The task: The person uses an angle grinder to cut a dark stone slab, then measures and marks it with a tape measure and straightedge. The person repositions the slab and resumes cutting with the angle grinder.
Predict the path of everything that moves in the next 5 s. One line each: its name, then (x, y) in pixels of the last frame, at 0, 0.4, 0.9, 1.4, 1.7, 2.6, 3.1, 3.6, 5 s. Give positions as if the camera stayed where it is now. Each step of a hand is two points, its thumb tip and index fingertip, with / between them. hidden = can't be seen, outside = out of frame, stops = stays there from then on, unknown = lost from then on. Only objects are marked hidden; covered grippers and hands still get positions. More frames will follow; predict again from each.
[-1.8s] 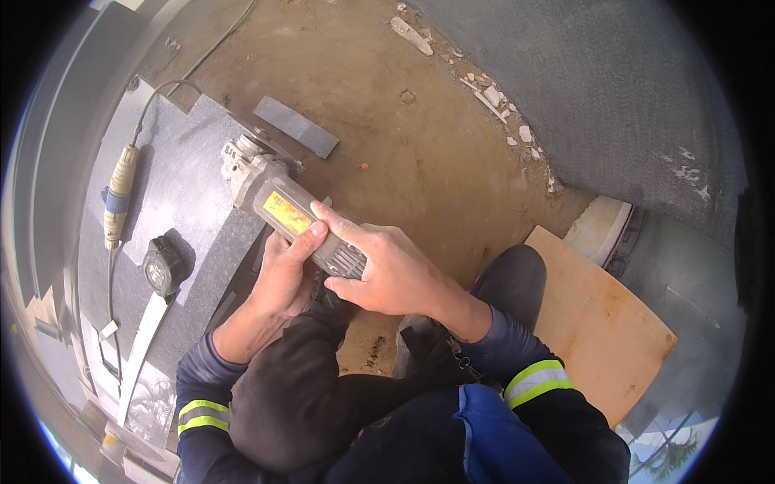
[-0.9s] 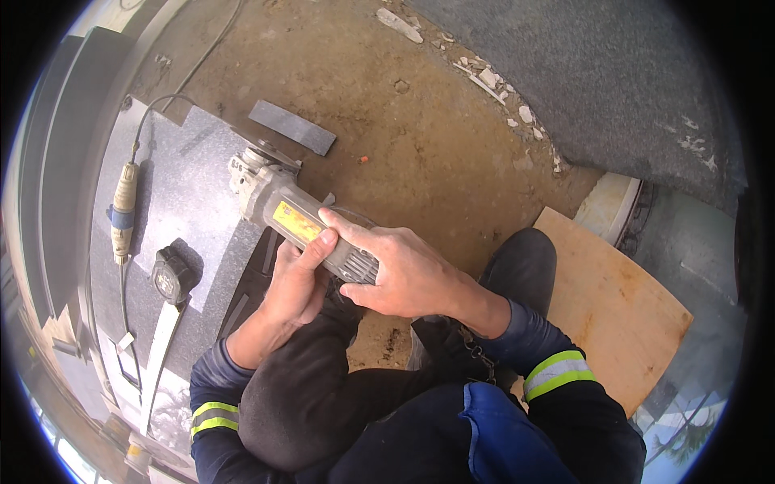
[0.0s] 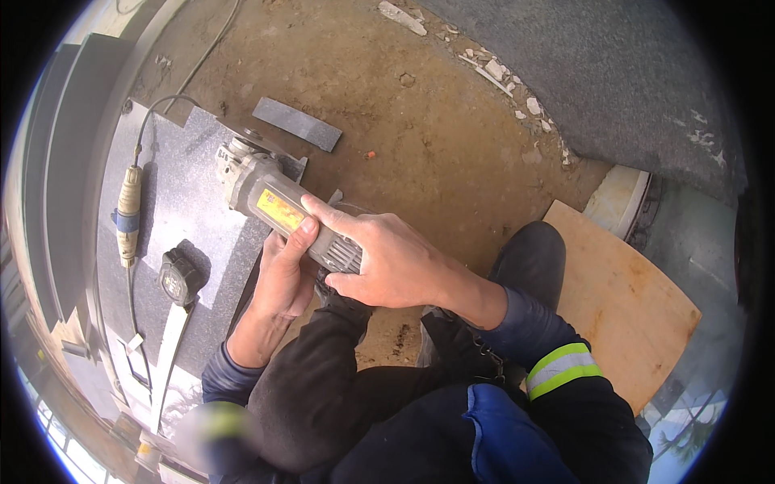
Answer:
gray angle grinder: (282, 203) (299, 213) (308, 218) (277, 196) (248, 181) (288, 205) (309, 215) (340, 200) (418, 256)
left hand: (305, 217)/(322, 206) (328, 230)/(341, 217) (344, 236)/(353, 224) (309, 208)/(323, 194) (276, 188)/(294, 174) (321, 221)/(333, 208) (345, 236)/(355, 224) (355, 213)/(362, 193) (298, 340)/(310, 307)
right hand: (337, 277)/(314, 193) (357, 290)/(336, 206) (368, 294)/(350, 212) (330, 271)/(308, 183) (300, 253)/(279, 164) (345, 280)/(323, 193) (365, 293)/(343, 202) (386, 298)/(385, 209) (426, 351)/(431, 334)

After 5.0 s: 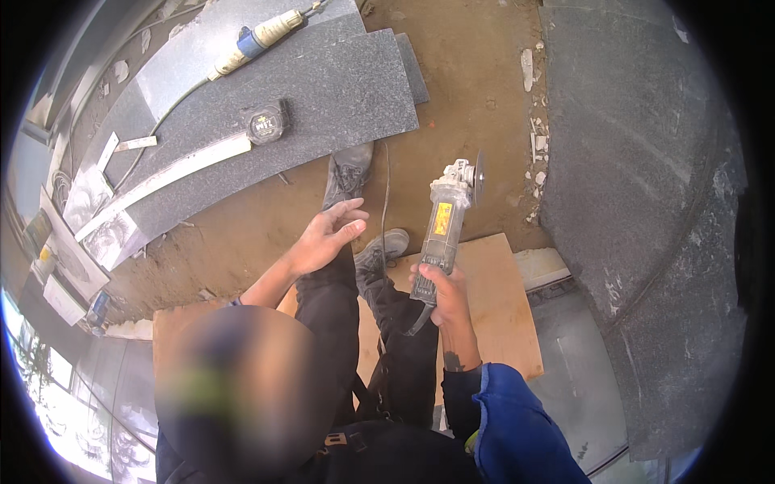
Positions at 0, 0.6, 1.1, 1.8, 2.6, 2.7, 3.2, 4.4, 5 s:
gray angle grinder: (446, 221) (450, 196) (444, 163) (208, 12) (214, 26) (214, 26) (202, 31) (175, 52) (175, 52)
black tape measure with green tape: (266, 123) (266, 123) (266, 123) (266, 123) (266, 123) (266, 123) (266, 123) (273, 125) (387, 190)
left hand: (364, 223)/(361, 202) (375, 249)/(379, 240) (364, 258)/(373, 238) (383, 192)/(390, 184) (378, 172)/(391, 162) (374, 171)/(389, 161) (361, 169)/(379, 156) (351, 180)/(360, 178) (389, 194)/(394, 172)
right hand: (424, 265)/(423, 258) (437, 247)/(446, 237) (470, 221)/(477, 205) outside (286, 3)/outside (288, 2)/outside outside (275, 149)/(268, 93) (403, 177)/(408, 164)

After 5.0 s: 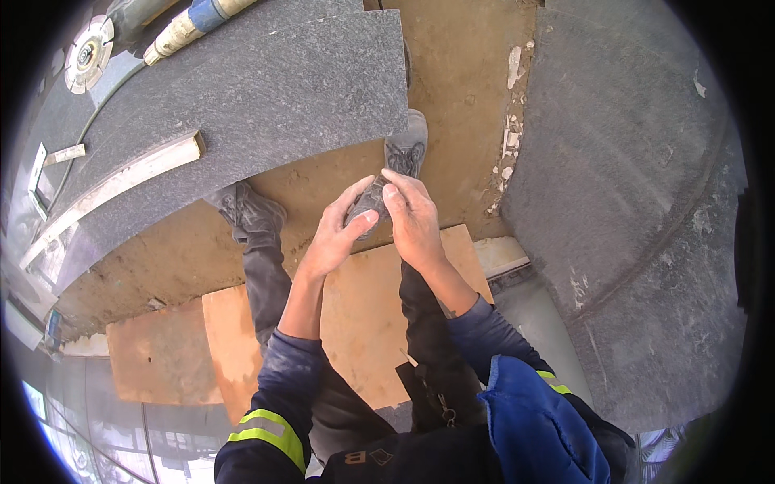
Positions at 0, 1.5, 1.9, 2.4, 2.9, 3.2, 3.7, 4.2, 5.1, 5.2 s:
black tape measure with green tape: (369, 206) (291, 291) (251, 322) (278, 398) (203, 380) (178, 350) (220, 280) (172, 245) (154, 142) (156, 142)
flat pointed marking tool: (64, 155) (64, 155) (64, 155) (64, 155) (64, 141) (65, 160) (230, 232) (467, 97) (431, 28) (433, 26)
left hand: (375, 214)/(374, 182) (284, 307)/(307, 265) (244, 335)/(258, 301) (256, 422)/(288, 367) (186, 398)/(213, 360) (167, 362)/(182, 331) (228, 302)/(220, 251) (191, 215)/(185, 209) (163, 94)/(157, 96) (165, 92)/(158, 96)
right hand: (389, 192)/(391, 172) (495, 476)/(506, 461) (508, 408)/(516, 392) (354, 197)/(348, 162) (77, 160)/(72, 129) (78, 168)/(78, 154) (219, 277)/(231, 253) (431, 82)/(439, 82) (406, 12)/(416, 15) (405, 14)/(414, 16)

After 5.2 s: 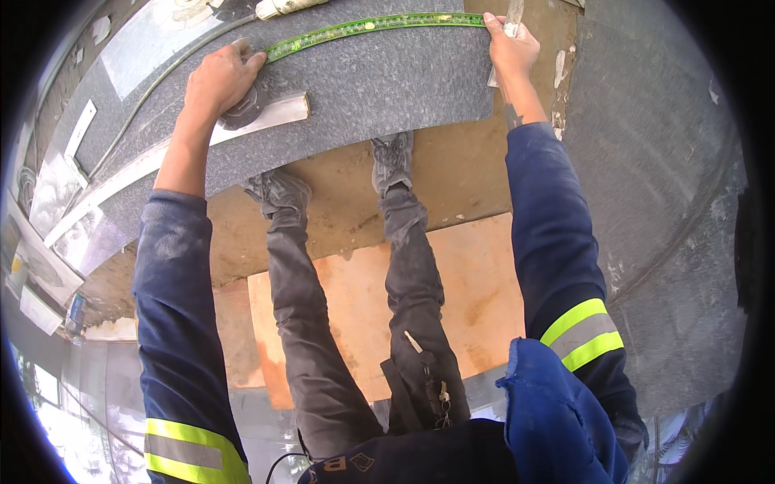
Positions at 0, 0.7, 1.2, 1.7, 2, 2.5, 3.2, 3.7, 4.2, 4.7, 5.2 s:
black tape measure with green tape: (242, 103) (252, 106) (249, 102) (249, 101) (250, 101) (251, 102) (254, 101) (316, 187) (327, 277) (375, 281) (371, 270)
flat pointed marking tool: (509, 30) (516, 36) (405, 79) (384, 62) (383, 60) (383, 59) (384, 55) (394, 78) (426, 75) (383, 47) (386, 46)
left hand: (261, 52)/(246, 58) (269, 58)/(257, 59) (263, 54)/(250, 62) (265, 55)/(254, 59) (266, 54)/(253, 62) (267, 55)/(255, 62) (266, 56)/(257, 59) (329, 143)/(323, 152) (341, 248)/(333, 251) (389, 250)/(380, 254) (387, 241)/(376, 245)
right hand: (486, 17)/(492, 19) (491, 26)/(498, 28) (408, 99)/(406, 52) (389, 86)/(388, 43) (390, 81)/(388, 38) (394, 80)/(389, 38) (399, 83)/(392, 38) (394, 78)/(388, 40) (404, 65)/(403, 58) (402, 79)/(387, 36) (401, 76)/(387, 36)

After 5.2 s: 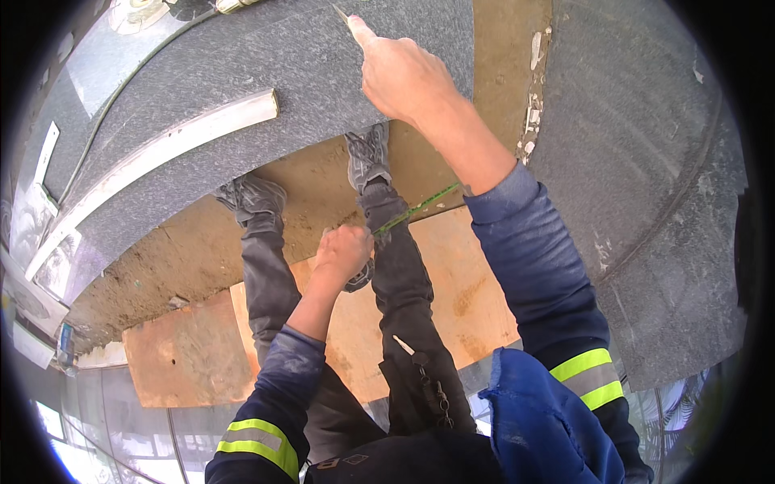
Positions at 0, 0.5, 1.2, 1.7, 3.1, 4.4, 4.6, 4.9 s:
black tape measure with green tape: (356, 271) (358, 272) (357, 272) (357, 272) (182, 252) (109, 206) (106, 216) (106, 216)
flat pointed marking tool: (360, 33) (355, 29) (357, 30) (356, 30) (240, 136) (446, 119) (431, 120) (474, 131)
long aluminum straightedge: (127, 172) (127, 172) (127, 172) (127, 172) (117, 180) (230, 131) (253, 133) (287, 122)
left hand: (370, 239)/(359, 244) (371, 242)/(362, 243) (370, 241)/(363, 244) (375, 241)/(363, 244) (188, 217)/(171, 194) (103, 191)/(81, 210) (106, 161)/(101, 187) (159, 132)/(156, 145)
right hand: (377, 64)/(360, 23) (378, 59)/(367, 20) (377, 61)/(367, 22) (378, 61)/(368, 22) (210, 154)/(188, 122) (450, 135)/(452, 112) (440, 134)/(440, 112) (479, 142)/(484, 124)

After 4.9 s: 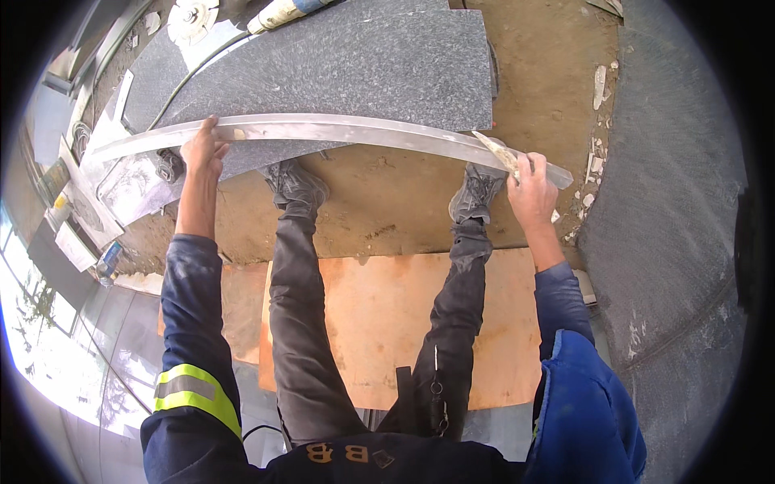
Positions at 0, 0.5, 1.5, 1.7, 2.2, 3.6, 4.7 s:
gray angle grinder: (218, 10) (218, 10) (194, 1) outside (145, 67) (141, 82) (141, 82)
flat pointed marking tool: (509, 162) (510, 162) (514, 161) (518, 164) (525, 157) (540, 190) (522, 186)
long aluminum straightedge: (327, 127) (339, 120) (330, 124) (330, 124) (332, 122) (351, 54) (394, 79)
white and blue power connector with cable: (293, 8) (293, 8) (236, 4) (200, 25) (163, 85) (169, 92) (169, 92)
left hand: (215, 117)/(214, 126) (254, 91)/(213, 104) outside (210, 26)/outside (166, 91)/(143, 48) (274, 49)/(303, 12) (317, 33)/(266, 20)
right hand: (513, 175)/(520, 156) (522, 182)/(527, 157) (521, 181)/(525, 156) (523, 184)/(527, 159) (528, 177)/(532, 149) (531, 202)/(545, 184) (517, 199)/(531, 179)

